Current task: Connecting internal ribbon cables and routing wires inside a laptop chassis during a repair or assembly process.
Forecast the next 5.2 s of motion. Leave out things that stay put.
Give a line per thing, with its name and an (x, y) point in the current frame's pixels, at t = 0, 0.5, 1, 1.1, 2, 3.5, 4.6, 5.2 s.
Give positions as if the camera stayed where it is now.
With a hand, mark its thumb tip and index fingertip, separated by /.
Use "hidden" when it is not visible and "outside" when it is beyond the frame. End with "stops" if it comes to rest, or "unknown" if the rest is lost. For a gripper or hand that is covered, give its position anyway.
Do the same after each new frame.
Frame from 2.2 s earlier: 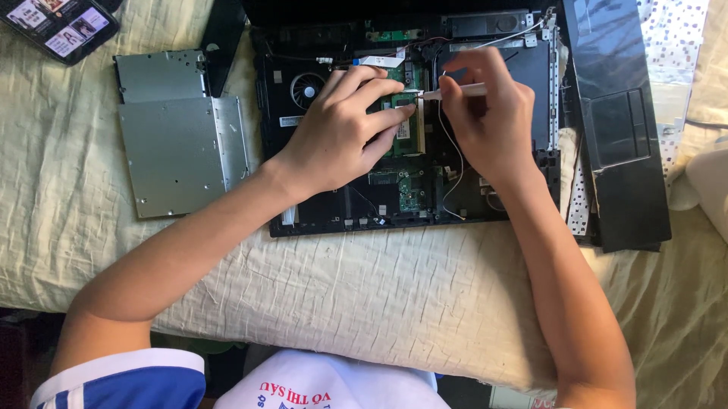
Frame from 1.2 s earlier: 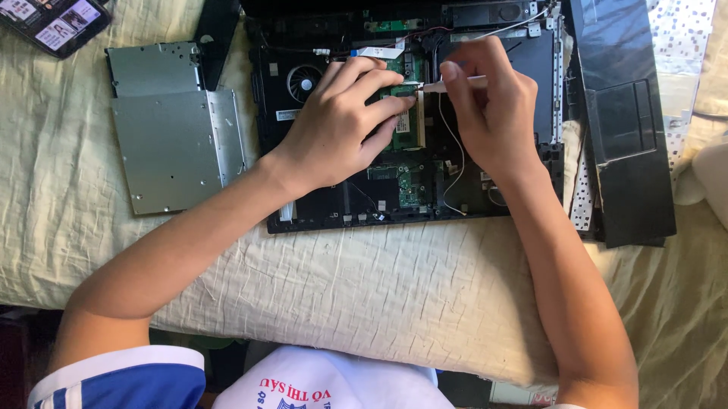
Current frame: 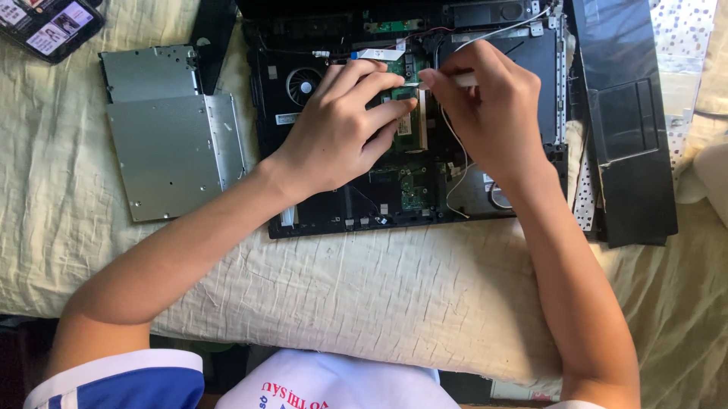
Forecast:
right hand: (428, 70)/(450, 78) (416, 56)/(415, 28) (397, 53)/(427, 55) (406, 56)/(415, 48) (419, 60)/(421, 43) (429, 63)/(440, 67) (419, 72)/(419, 60) (429, 77)/(413, 33)

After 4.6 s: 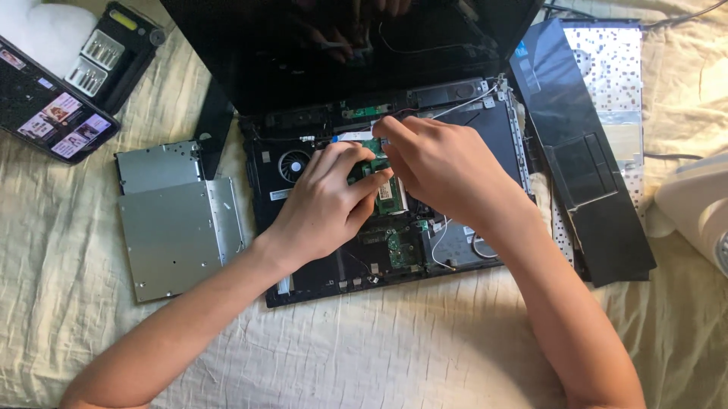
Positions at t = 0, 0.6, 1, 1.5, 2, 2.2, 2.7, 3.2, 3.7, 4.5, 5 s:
white pen-shaped tool: hidden hidden (426, 116) (410, 128) (416, 125) (415, 127) (410, 138) (415, 132) (405, 134) (415, 132) (417, 128)
white ribbon cable with blue tip: (356, 135) (356, 135) (356, 135) (359, 126) (357, 119) (357, 121) (363, 134) stops
left hand: (373, 189)/(388, 174) (377, 190)/(392, 171) (375, 189)/(391, 174) (375, 185)/(384, 160) (375, 183)/(364, 122) (376, 182)/(363, 120) (372, 185)/(374, 149) stops
right hand: (391, 150)/(389, 142) (399, 155)/(381, 122) (397, 124)/(410, 123) (385, 130)/(401, 133) (390, 127)/(408, 133) (391, 128)/(400, 125) (392, 136)/(393, 125) (387, 127)/(397, 114) (388, 137)/(384, 118) (391, 127)/(398, 125) (390, 125)/(398, 117)

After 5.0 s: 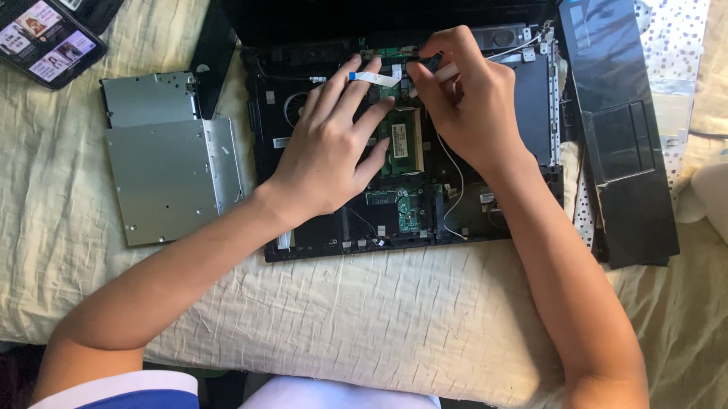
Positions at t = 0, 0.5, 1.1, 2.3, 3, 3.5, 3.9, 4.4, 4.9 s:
white pen-shaped tool: (445, 73) (448, 75) (448, 68) (437, 82) (429, 82) (427, 80) (419, 83) (431, 79) (428, 79)
left hand: (387, 137)/(391, 103) (387, 140)/(391, 101) (384, 134)/(402, 84) (380, 126)/(387, 79) (380, 125)/(387, 77) (384, 128)/(385, 80) (384, 126)/(378, 73) (384, 127)/(379, 78) (383, 129)/(379, 79)
right hand: (414, 67)/(425, 57) (419, 64)/(430, 42) (420, 60)/(434, 70) (410, 77)/(428, 79) (408, 77)/(423, 73) (408, 78)/(416, 64) (407, 75)/(414, 76) (406, 80)/(424, 69) (401, 82)/(423, 70)

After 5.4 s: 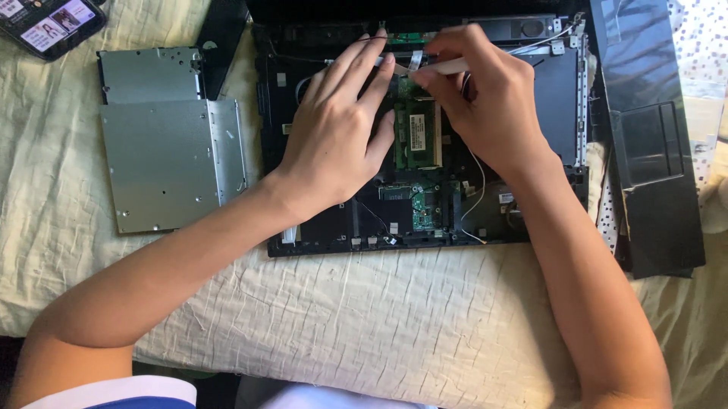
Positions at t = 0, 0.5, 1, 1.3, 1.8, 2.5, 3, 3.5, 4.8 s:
white pen-shaped tool: (446, 67) (443, 71) (452, 80) stops
right hand: (417, 72)/(433, 52) (416, 73)/(431, 72) (416, 80)/(430, 79) (416, 80)/(432, 79) (416, 80)/(432, 79) (420, 77)/(435, 78) (418, 78)/(433, 78) (418, 80)/(429, 79) (426, 78)/(431, 73)

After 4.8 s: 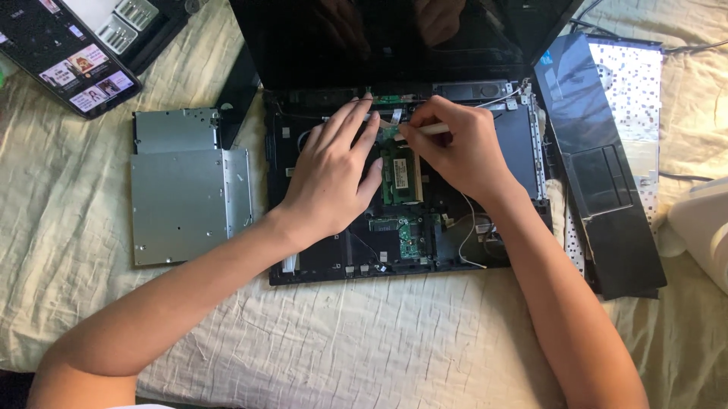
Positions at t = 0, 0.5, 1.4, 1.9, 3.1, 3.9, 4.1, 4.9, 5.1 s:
white pen-shaped tool: (428, 130) (429, 128) (440, 138) (389, 162) (423, 147) stops
right hand: (406, 130)/(409, 126) (410, 128)/(412, 124) (424, 140)/(436, 136) (394, 184)/(391, 169) (428, 149)/(430, 144) (425, 151)/(429, 144) (426, 149)/(428, 143) stops

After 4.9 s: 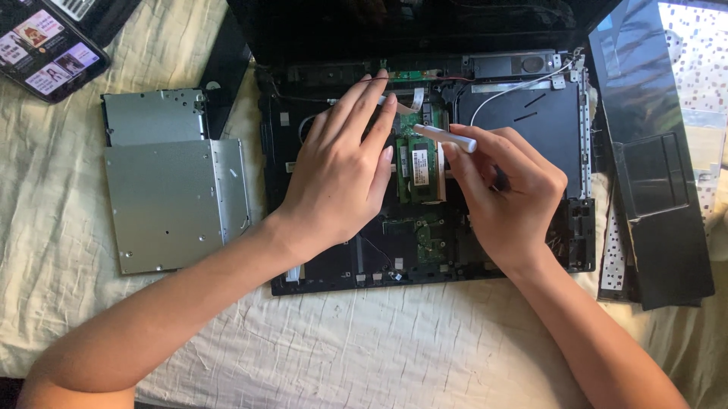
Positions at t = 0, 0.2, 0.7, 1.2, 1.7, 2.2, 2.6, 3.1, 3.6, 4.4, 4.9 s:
right hand: (450, 143)/(453, 129) (450, 143)/(450, 131) (450, 144)/(452, 133) (447, 145)/(450, 130) (451, 144)/(452, 132) (450, 142)/(454, 132) (447, 144)/(450, 132) (461, 135)/(462, 130) (464, 136)/(464, 129) (456, 139)/(461, 123) (456, 139)/(462, 121)

